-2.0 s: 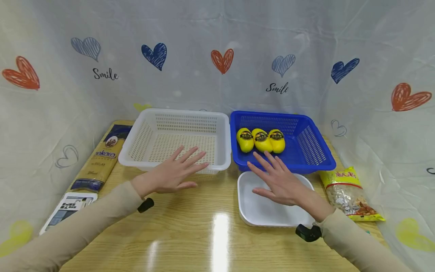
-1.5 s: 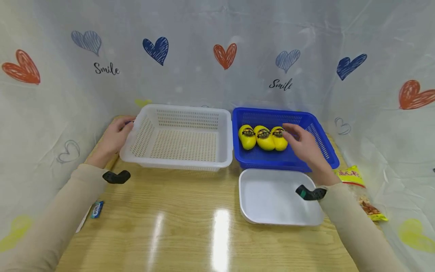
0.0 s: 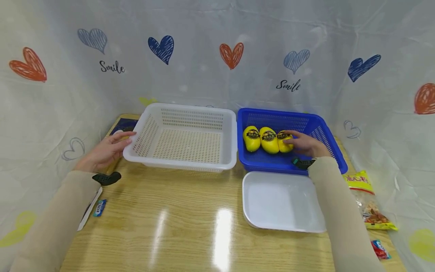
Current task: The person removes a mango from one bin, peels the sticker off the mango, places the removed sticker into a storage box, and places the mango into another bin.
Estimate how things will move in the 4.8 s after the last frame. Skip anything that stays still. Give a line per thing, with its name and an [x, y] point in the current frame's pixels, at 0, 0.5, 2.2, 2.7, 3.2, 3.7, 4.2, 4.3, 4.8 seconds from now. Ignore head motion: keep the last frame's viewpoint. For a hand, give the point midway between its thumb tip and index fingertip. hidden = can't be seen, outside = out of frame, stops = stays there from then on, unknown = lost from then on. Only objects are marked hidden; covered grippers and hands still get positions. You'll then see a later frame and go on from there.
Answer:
yellow mango: [285, 141] [290, 139] [202, 200] [202, 201] [204, 200] stops
round black and gold sticker: [284, 136] [288, 133] [200, 195] [201, 196] [202, 196] [222, 190] [245, 184] [255, 187] [260, 195]
left hand: [131, 136] [131, 138] [131, 134] [194, 198] [203, 199] [206, 199] [205, 204] [206, 203] [209, 200]
right hand: [283, 137] [287, 132] [206, 192] [205, 191] [205, 193] [203, 194] [248, 184] [255, 185] [258, 194]

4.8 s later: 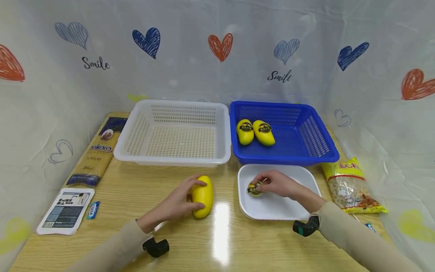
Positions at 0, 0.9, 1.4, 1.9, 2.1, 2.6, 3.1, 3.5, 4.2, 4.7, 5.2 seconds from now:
yellow mango: [202, 197] [202, 197] [202, 197] [205, 198] [202, 198] [201, 198] [189, 176] [192, 136] [189, 143] stops
left hand: [204, 196] [204, 196] [203, 196] [204, 194] [194, 192] [136, 141] [121, 140] stops
right hand: [253, 187] [248, 190] [246, 187] [207, 198] [202, 200] [198, 202] [188, 177] [187, 134] [186, 136] [249, 116] [266, 128]

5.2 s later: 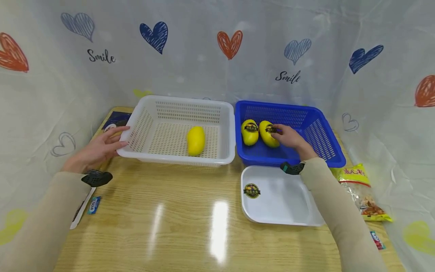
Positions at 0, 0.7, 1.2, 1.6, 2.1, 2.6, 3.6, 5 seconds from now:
yellow mango: [269, 134] [267, 138] [267, 139] [266, 134] [221, 201] [202, 199] [206, 198] [207, 198]
round black and gold sticker: [271, 128] [268, 132] [266, 135] [266, 130] [216, 199] [200, 196] [208, 194] [228, 185]
left hand: [125, 134] [125, 135] [125, 134] [125, 135] [125, 136] [125, 135] [204, 199] [206, 197]
right hand: [271, 130] [266, 133] [266, 133] [265, 129] [216, 196] [200, 196] [217, 181] [230, 185]

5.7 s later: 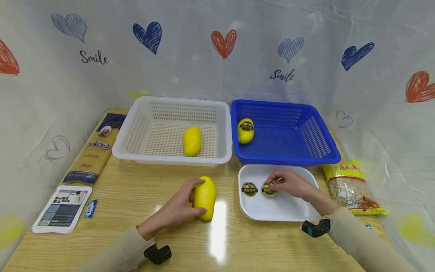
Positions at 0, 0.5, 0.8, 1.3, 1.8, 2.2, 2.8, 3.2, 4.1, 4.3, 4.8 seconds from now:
yellow mango: [205, 199] [204, 198] [204, 199] [206, 198] [210, 202] [205, 203] [206, 144] stops
left hand: [203, 196] [203, 195] [202, 196] [205, 194] [209, 198] [169, 171] [121, 139] stops
right hand: [267, 187] [266, 190] [266, 191] [252, 186] [210, 201] [202, 205] [203, 142] [200, 142] [230, 118] [251, 118] [250, 122]

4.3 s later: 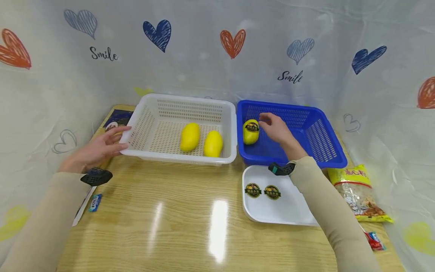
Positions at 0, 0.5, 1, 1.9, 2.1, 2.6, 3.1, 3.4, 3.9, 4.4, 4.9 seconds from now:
yellow mango: [251, 131] [251, 131] [250, 132] [259, 134] [255, 139] [220, 196] [204, 191] stops
round black and gold sticker: [252, 127] [252, 127] [251, 127] [259, 129] [257, 135] [218, 193] [204, 187] stops
left hand: [127, 137] [126, 136] [127, 137] [126, 137] [126, 137] [127, 138] [126, 137] [124, 130] [193, 187] [203, 190] [204, 190]
right hand: [257, 118] [256, 123] [252, 129] [255, 129] [252, 136] [214, 193] [200, 190] [209, 184] [216, 178] [209, 182] [205, 188]

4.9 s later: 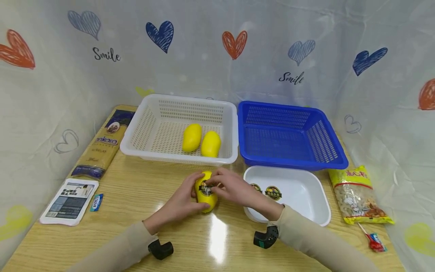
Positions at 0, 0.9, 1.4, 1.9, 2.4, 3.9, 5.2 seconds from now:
yellow mango: [206, 191] [207, 191] [206, 192] [208, 192] [207, 192] [217, 197] hidden
round black and gold sticker: [207, 187] [207, 190] [273, 181] [292, 193] stops
right hand: [206, 189] [209, 190] [268, 181] [288, 193] [289, 194] [217, 194] unknown

